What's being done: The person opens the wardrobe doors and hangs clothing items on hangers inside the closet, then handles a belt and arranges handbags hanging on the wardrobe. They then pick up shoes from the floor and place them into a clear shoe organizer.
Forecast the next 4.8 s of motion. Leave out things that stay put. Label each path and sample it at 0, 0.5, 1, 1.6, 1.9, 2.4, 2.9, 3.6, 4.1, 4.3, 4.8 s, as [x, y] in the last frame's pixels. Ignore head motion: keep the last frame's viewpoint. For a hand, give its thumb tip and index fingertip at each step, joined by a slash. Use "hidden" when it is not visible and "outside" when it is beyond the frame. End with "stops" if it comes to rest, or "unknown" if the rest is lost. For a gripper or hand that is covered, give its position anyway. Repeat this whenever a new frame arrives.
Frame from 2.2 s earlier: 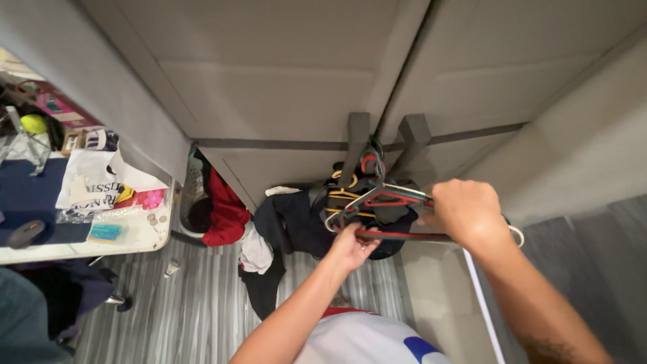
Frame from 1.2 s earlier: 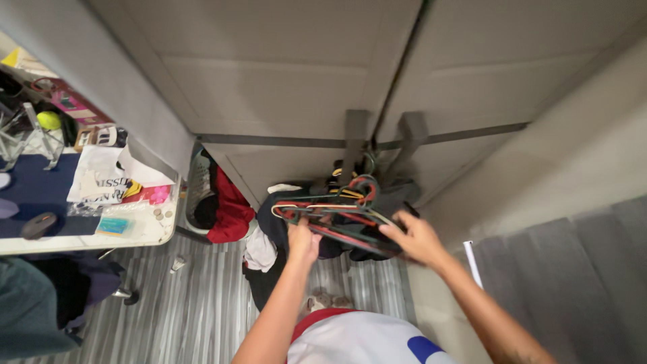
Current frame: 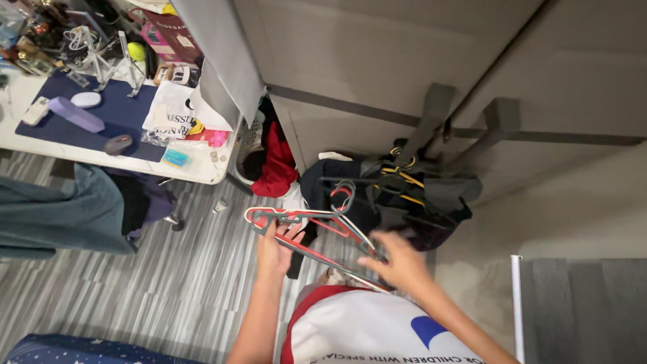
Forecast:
red and cream hangers: [321, 238] [323, 238] [281, 243] [257, 251] [323, 240] [337, 205] [361, 215] [398, 195] [398, 195] hidden hidden
dark green hanger: [329, 238] [350, 206] [372, 212] [383, 226] [383, 226] [383, 226] [383, 226] hidden hidden hidden hidden
left hand: [273, 220]/[281, 214] [255, 220]/[275, 228] [210, 226]/[230, 233] [172, 248]/[199, 247] [253, 231]/[275, 232] [279, 167]/[299, 174] [302, 221]/[311, 219] [300, 253]/[302, 250] outside outside outside
right hand: [371, 253]/[381, 235] [383, 244]/[386, 238] [410, 225]/[415, 219] [372, 245]/[377, 233] [383, 264]/[381, 263] [377, 241]/[370, 241] [415, 223]/[420, 215] [330, 256]/[326, 243] outside/[205, 360] outside outside

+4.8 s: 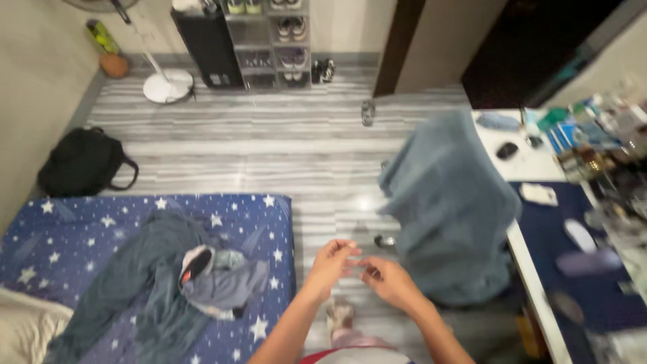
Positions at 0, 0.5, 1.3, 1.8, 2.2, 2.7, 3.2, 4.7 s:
brown wooden door: [430, 45] [430, 45] [430, 45] outside outside outside outside outside
left hand: [351, 245]/[353, 245] [320, 116]/[322, 121] outside outside outside outside outside outside
right hand: [363, 276]/[363, 265] [341, 130]/[344, 127] outside outside outside outside outside outside

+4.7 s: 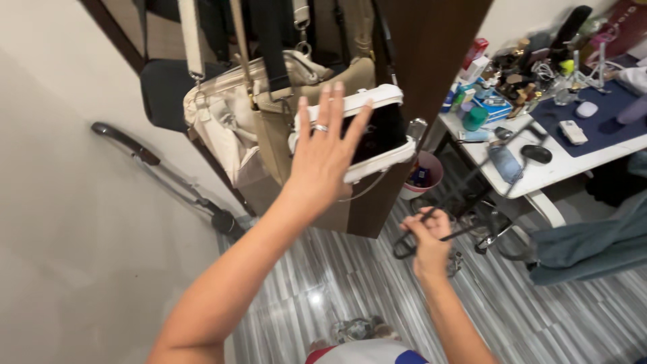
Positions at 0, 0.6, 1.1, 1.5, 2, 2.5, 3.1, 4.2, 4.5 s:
white hard-shell crossbody bag: [359, 133] [339, 120] [338, 118] [320, 125] [324, 129] [383, 134] [383, 147] [339, 153] [326, 148]
black plastic hanger: [475, 192] [457, 75] [439, 67] [450, 52] [473, 73] [484, 125] [490, 137] [359, 117] [256, 171]
left hand: [347, 189]/[367, 101] [328, 140]/[338, 87] [323, 134]/[337, 82] [316, 170]/[310, 84] [258, 167]/[257, 159] [311, 162]/[306, 145] [310, 167]/[312, 156] [277, 170]/[281, 170] [272, 171]/[276, 172]
right hand: [414, 218]/[425, 209] [390, 132]/[401, 118] [378, 131]/[386, 117] [374, 127]/[380, 111] [384, 144]/[393, 120] [435, 158]/[449, 137] [429, 165]/[446, 147] [360, 179]/[377, 128] [331, 201]/[317, 134]

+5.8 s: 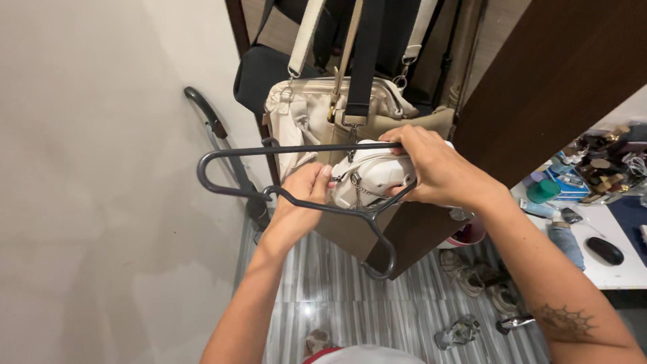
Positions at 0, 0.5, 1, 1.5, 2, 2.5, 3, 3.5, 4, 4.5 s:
white hard-shell crossbody bag: [379, 174] [377, 170] [384, 168] [376, 170] [378, 171] [416, 172] [425, 169] [424, 169] stops
black plastic hanger: [323, 182] [309, 180] [307, 164] [269, 236] [281, 241] [287, 186] [302, 179] [302, 178] [303, 182] [305, 187]
left hand: [326, 170]/[326, 183] [348, 154]/[343, 157] [337, 154]/[336, 173] [221, 219]/[269, 212] [328, 231]/[304, 185] [357, 195]/[348, 149] [366, 197]/[353, 155] [367, 189]/[354, 150] [365, 198]/[353, 159] [369, 199]/[355, 154]
right hand: [389, 197]/[385, 142] [380, 195]/[378, 144] [372, 219]/[400, 167] [323, 296]/[321, 267] [350, 189]/[348, 162] [350, 175]/[350, 163] [355, 174]/[355, 163] [350, 175]/[353, 164] [354, 180]/[352, 169] [351, 178]/[348, 162]

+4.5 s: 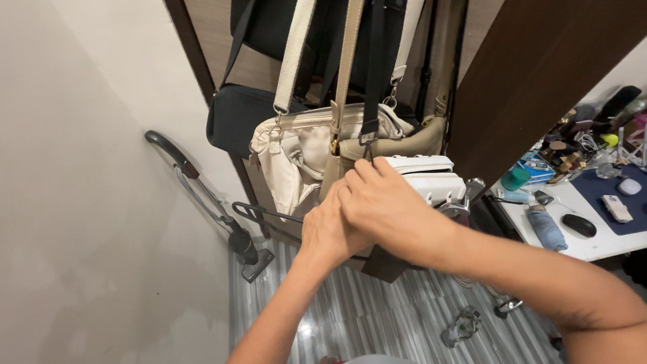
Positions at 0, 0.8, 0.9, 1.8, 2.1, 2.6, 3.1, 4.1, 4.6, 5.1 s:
white hard-shell crossbody bag: [420, 182] [401, 181] [400, 181] [420, 179] [400, 185] [379, 192] [378, 189] [386, 192] [367, 198] [364, 199]
black plastic hanger: [308, 227] [307, 235] [307, 236] [314, 237] [318, 243] [333, 245] [332, 246] [339, 247] [330, 252] [325, 260]
left hand: [380, 227]/[356, 181] [383, 225]/[351, 179] [384, 226]/[350, 178] [378, 225]/[355, 186] [381, 229]/[348, 185] [390, 230]/[344, 179] [391, 228]/[345, 185] [383, 222]/[344, 186] [356, 216]/[321, 195] [340, 230]/[289, 198]
right hand: [365, 214]/[358, 197] [372, 212]/[359, 190] [373, 209]/[362, 183] [363, 202]/[365, 192] [369, 192]/[369, 185] [374, 172]/[383, 169] [379, 169]/[390, 165] [409, 155]/[412, 161] [417, 184]/[422, 192] [402, 201]/[403, 211]

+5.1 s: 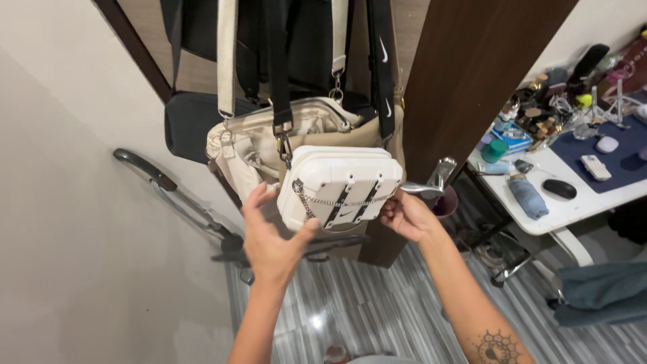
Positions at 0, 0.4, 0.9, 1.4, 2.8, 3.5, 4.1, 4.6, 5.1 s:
black plastic hanger: [298, 251] [326, 355] [455, 362] outside outside outside outside outside hidden
left hand: [313, 220]/[262, 190] [304, 288]/[303, 281] [524, 315]/[528, 331] outside outside outside outside outside outside
right hand: [389, 188]/[390, 197] [379, 303]/[371, 286] outside outside outside outside outside outside outside

